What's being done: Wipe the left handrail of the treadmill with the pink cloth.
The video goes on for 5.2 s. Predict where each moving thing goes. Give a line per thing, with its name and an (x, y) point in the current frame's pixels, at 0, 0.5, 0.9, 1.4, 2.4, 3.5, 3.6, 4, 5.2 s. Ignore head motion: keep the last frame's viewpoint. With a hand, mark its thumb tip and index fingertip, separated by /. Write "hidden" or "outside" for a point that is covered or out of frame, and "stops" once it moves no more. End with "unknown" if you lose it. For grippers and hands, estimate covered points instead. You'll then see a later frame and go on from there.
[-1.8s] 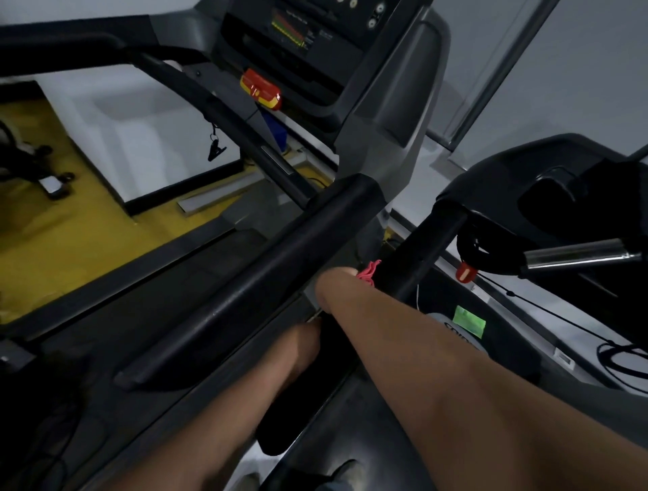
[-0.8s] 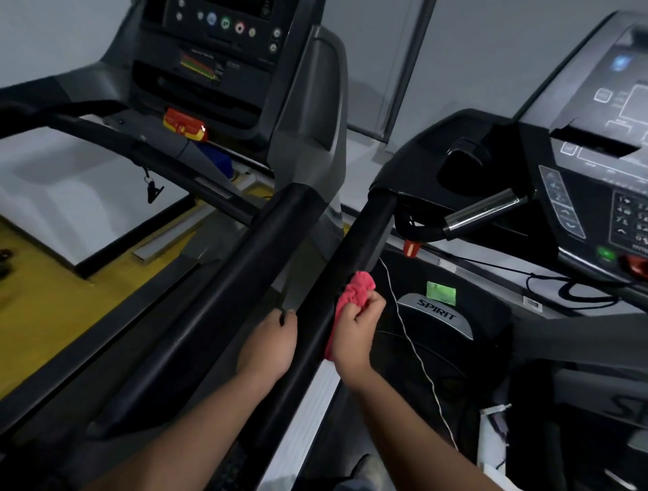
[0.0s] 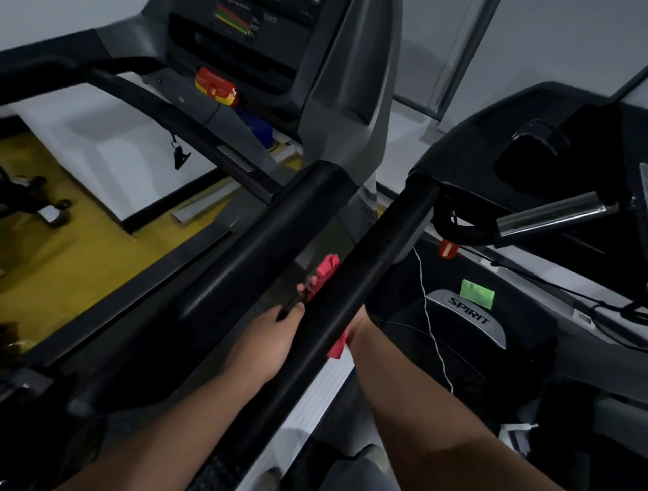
pink cloth: (326, 289) (332, 302) (358, 329) (362, 306) (359, 285) (367, 284) (365, 283) (369, 308) (366, 307)
left hand: (298, 299)/(305, 316) (293, 303)/(301, 319) (293, 303)/(299, 317) (291, 307)/(298, 324) (288, 310)/(293, 330) (290, 308)/(295, 328) (289, 308)/(295, 328) (289, 308)/(295, 328) (349, 246)/(336, 266)
right hand: (327, 257)/(322, 276) (318, 268)/(321, 281) (371, 279)/(355, 284) (316, 290)/(323, 271) (354, 263)/(357, 253) (367, 253)/(369, 245) (366, 247)/(364, 239) (382, 271)/(386, 270) (382, 264)/(384, 269)

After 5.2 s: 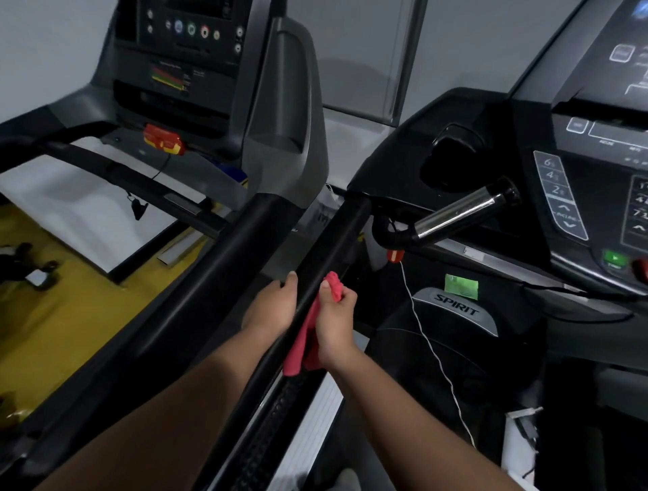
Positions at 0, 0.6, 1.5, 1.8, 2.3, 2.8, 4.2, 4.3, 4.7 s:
pink cloth: (312, 324) (309, 339) (300, 304) (300, 284) (305, 278) (283, 277) (327, 314) (326, 315) (276, 301)
left hand: (290, 270)/(287, 289) (278, 286)/(282, 300) (249, 254)/(226, 221) (247, 251)/(226, 224) stops
right hand: (322, 281)/(325, 285) (324, 283)/(300, 294) (257, 306)/(258, 288) (260, 285)/(262, 281) (280, 305)/(287, 290) (273, 273)/(275, 270) (331, 284)/(313, 290) (325, 285)/(305, 290) (301, 281)/(274, 275)

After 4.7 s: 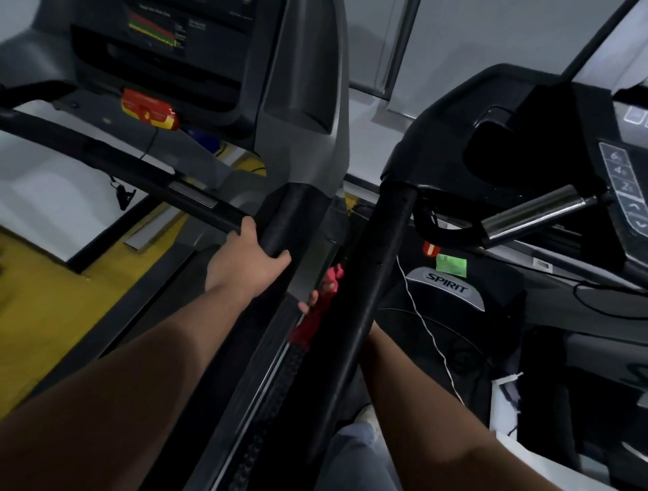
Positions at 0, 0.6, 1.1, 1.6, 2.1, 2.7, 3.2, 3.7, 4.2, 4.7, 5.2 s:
pink cloth: (317, 306) (383, 350) (368, 317) (374, 298) (347, 271) (360, 293) (368, 274) (365, 275) (371, 269) (372, 274) (358, 279)
left hand: (286, 248)/(254, 222) (286, 248)/(253, 222) (285, 249)/(253, 231) (282, 247)/(248, 231) (283, 245)/(251, 228) (283, 246)/(252, 231) (282, 247)/(251, 236) stops
right hand: (342, 283)/(313, 277) (379, 299)/(373, 310) (331, 291)/(352, 282) (318, 289)/(319, 284) (309, 304)/(313, 283) (325, 295)/(336, 285) (370, 266)/(370, 247) (366, 270)/(356, 257) (376, 266)/(362, 246) (381, 272)/(366, 255) (364, 280)/(343, 267)

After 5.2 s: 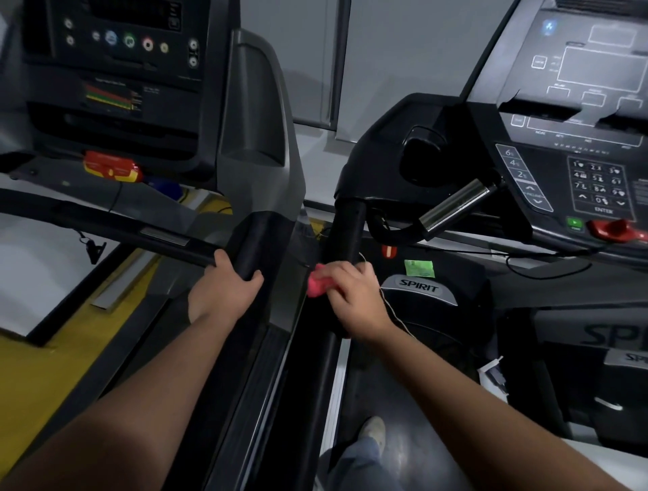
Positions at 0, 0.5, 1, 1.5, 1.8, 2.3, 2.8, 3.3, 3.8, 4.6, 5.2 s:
pink cloth: (326, 283) (344, 292) (358, 294) (358, 282) (355, 312) (356, 308) (320, 294) (353, 309) (344, 289) (323, 289) (319, 265)
right hand: (331, 283)/(312, 275) (300, 286)/(296, 285) (360, 274)/(360, 270) (360, 256)/(358, 257) (354, 274)/(351, 281) (359, 257)/(338, 275) (312, 268)/(306, 276) (350, 282)/(346, 284) (343, 257)/(349, 253) (308, 271)/(302, 270) (300, 290)/(296, 277)

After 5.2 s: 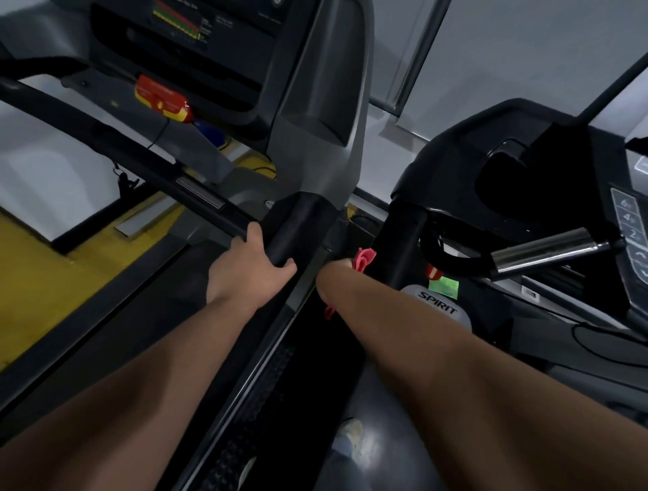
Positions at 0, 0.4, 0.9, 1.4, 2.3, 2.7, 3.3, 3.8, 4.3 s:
pink cloth: (356, 269) (362, 291) (366, 293) (352, 270) (395, 308) (375, 303) (368, 292) (390, 318) (389, 280)
right hand: (329, 291)/(327, 274) (324, 286)/(327, 284) (317, 296)/(334, 293) (319, 312)/(321, 292) (387, 297)/(393, 298) (384, 287)/(391, 282) (377, 280)/(353, 282) (397, 292)/(388, 291) (399, 249)/(391, 269)

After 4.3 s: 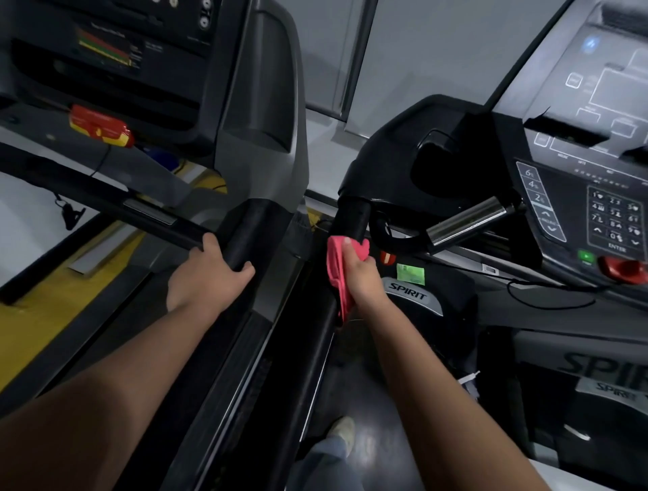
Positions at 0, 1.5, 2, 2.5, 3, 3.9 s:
pink cloth: (343, 268) (324, 265) (355, 289) (329, 267) (335, 246) (335, 280)
right hand: (347, 238)/(345, 259) (346, 243)/(315, 252) (355, 257)/(341, 267) (326, 236)/(337, 228) (308, 251)/(311, 243) (299, 262)/(310, 250)

